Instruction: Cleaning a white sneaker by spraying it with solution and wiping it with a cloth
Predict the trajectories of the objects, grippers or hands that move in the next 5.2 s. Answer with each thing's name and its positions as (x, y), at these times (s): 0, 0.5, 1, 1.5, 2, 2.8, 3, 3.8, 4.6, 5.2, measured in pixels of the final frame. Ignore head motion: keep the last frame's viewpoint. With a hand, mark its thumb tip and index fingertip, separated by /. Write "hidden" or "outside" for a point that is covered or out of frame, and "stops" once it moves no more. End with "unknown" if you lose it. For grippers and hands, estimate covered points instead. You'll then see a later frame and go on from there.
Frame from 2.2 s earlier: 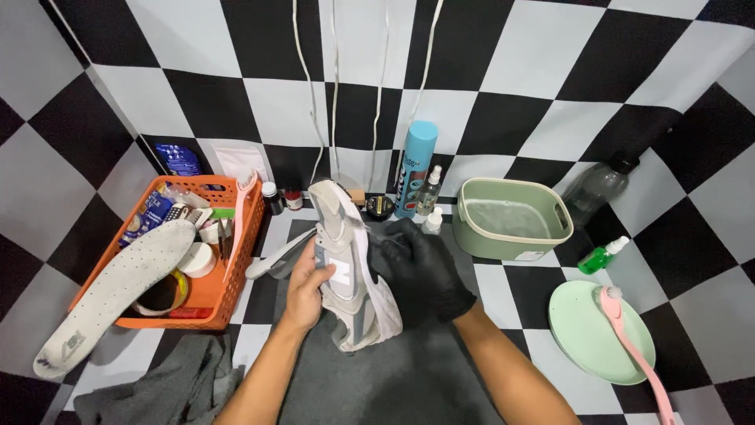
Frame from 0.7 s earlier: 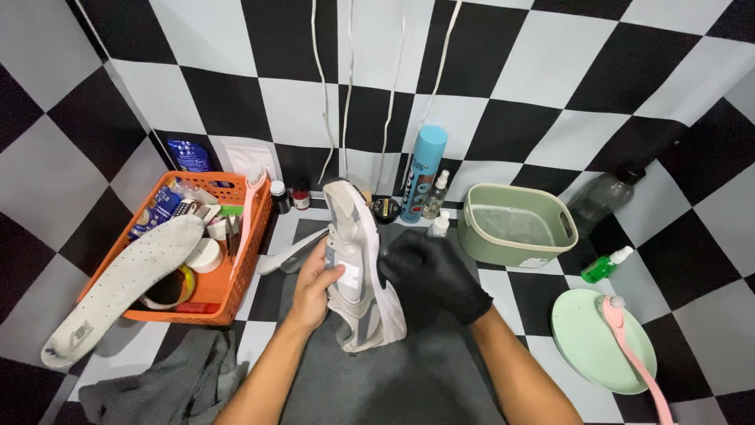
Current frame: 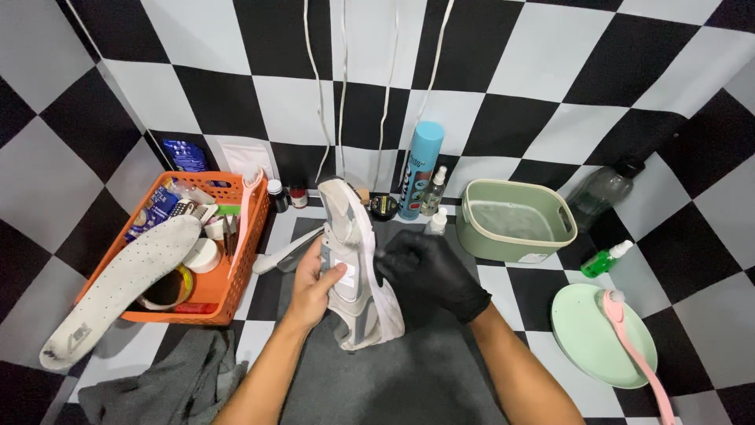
small dark toothbrush: (379, 254) (377, 239) (378, 232) (376, 231) (378, 233) (379, 239) (379, 261) (378, 258) (378, 255) (381, 233)
right hand: (386, 258)/(381, 257) (390, 249)/(387, 244) (389, 242)/(387, 238) (386, 242)/(386, 237) (392, 244)/(392, 237) (388, 256)/(385, 247) (381, 268)/(379, 262) (374, 263)/(374, 257) (377, 258)/(378, 259) (395, 240)/(392, 238)

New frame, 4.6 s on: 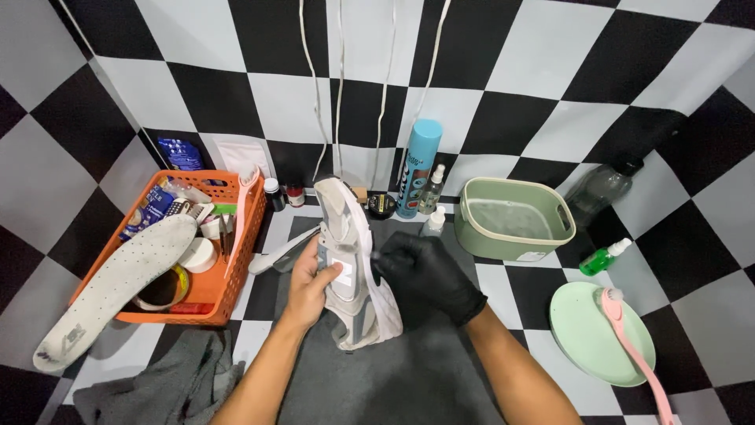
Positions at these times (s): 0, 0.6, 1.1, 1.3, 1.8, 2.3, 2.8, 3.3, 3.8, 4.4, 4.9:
small dark toothbrush: (375, 254) (379, 231) (377, 238) (384, 238) (377, 236) (376, 236) (374, 232) (374, 245) (374, 235) (370, 255) (373, 251)
right hand: (374, 257)/(376, 257) (393, 238)/(389, 237) (386, 245)/(387, 242) (397, 246)/(396, 239) (393, 248)/(390, 238) (381, 241)/(383, 240) (387, 242)/(387, 237) (383, 247)/(384, 242) (387, 243)/(385, 240) (371, 258)/(373, 256) (377, 253)/(377, 249)

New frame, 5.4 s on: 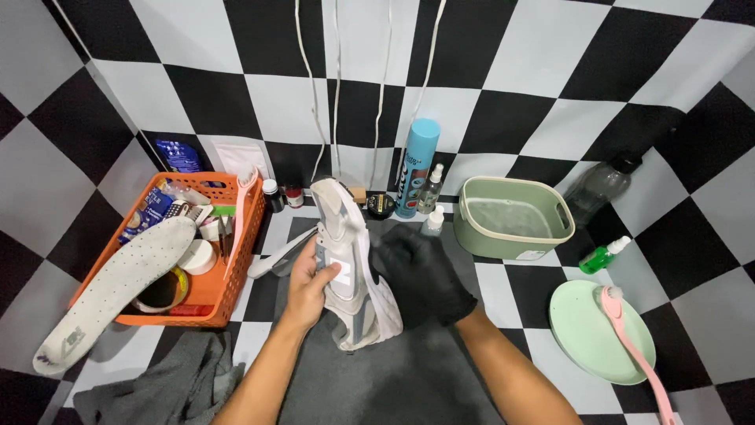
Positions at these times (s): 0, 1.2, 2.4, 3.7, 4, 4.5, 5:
small dark toothbrush: (370, 234) (368, 256) (369, 233) (370, 232) (370, 244) (371, 231) (370, 232)
right hand: (380, 245)/(378, 240) (373, 259)/(374, 255) (383, 243)/(385, 241) (380, 240)/(380, 234) (375, 252)/(377, 243) (385, 240)/(385, 237) (388, 243)/(386, 240)

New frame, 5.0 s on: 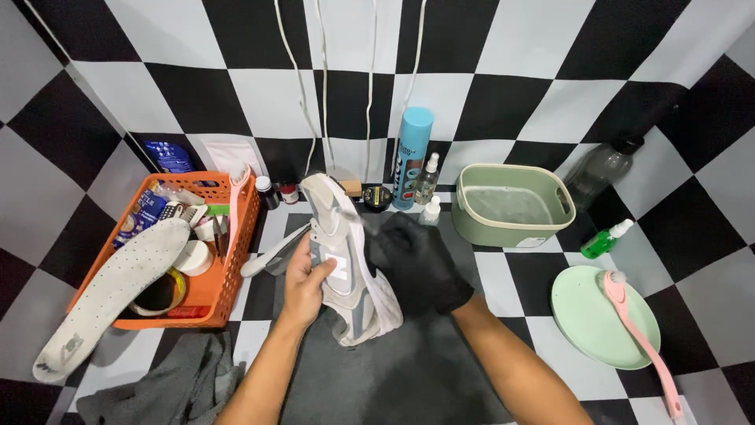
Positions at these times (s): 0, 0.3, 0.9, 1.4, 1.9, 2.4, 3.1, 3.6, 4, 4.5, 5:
small dark toothbrush: (365, 226) (363, 225) (365, 244) (366, 243) (365, 236) (365, 247) (367, 235) (366, 227) (363, 249) (363, 247) (365, 238)
right hand: (383, 236)/(381, 233) (380, 232)/(379, 232) (372, 246)/(370, 245) (372, 247)/(370, 244) (374, 244)/(371, 238) (366, 251)/(368, 250) (376, 241)/(375, 241) (381, 236)/(379, 232) (367, 252)/(367, 249) (370, 253)/(366, 250) (378, 242)/(373, 241)

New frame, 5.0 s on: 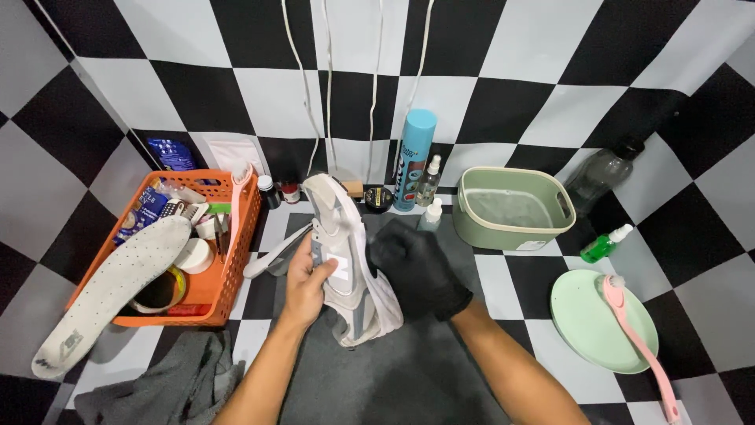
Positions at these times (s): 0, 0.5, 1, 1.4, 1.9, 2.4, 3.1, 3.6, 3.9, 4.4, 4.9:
small dark toothbrush: (367, 238) (367, 227) (368, 232) (367, 249) (367, 245) (368, 240) (371, 228) (372, 224) (380, 240) (378, 228) (374, 250)
right hand: (380, 243)/(375, 242) (377, 237)/(375, 234) (377, 245)/(375, 244) (368, 252)/(369, 249) (372, 249)/(370, 249) (374, 250)/(372, 245) (388, 240)/(388, 234) (382, 243)/(383, 239) (389, 251)/(394, 246) (392, 238)/(397, 234) (381, 254)/(380, 256)

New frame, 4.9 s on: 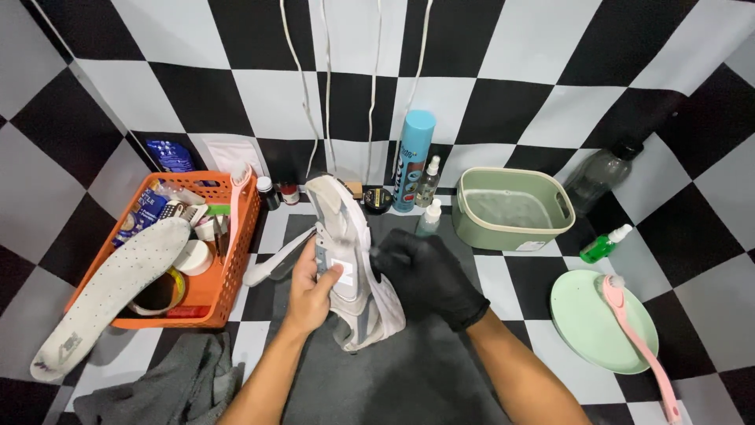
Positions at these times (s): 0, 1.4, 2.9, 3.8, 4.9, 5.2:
small dark toothbrush: (374, 251) (375, 234) (383, 239) (374, 247) hidden hidden
right hand: (381, 255)/(380, 257) (390, 249)/(391, 244) (399, 241)/(398, 228) (378, 248)/(379, 240) (513, 211)/(513, 213) (509, 205)/(506, 203)

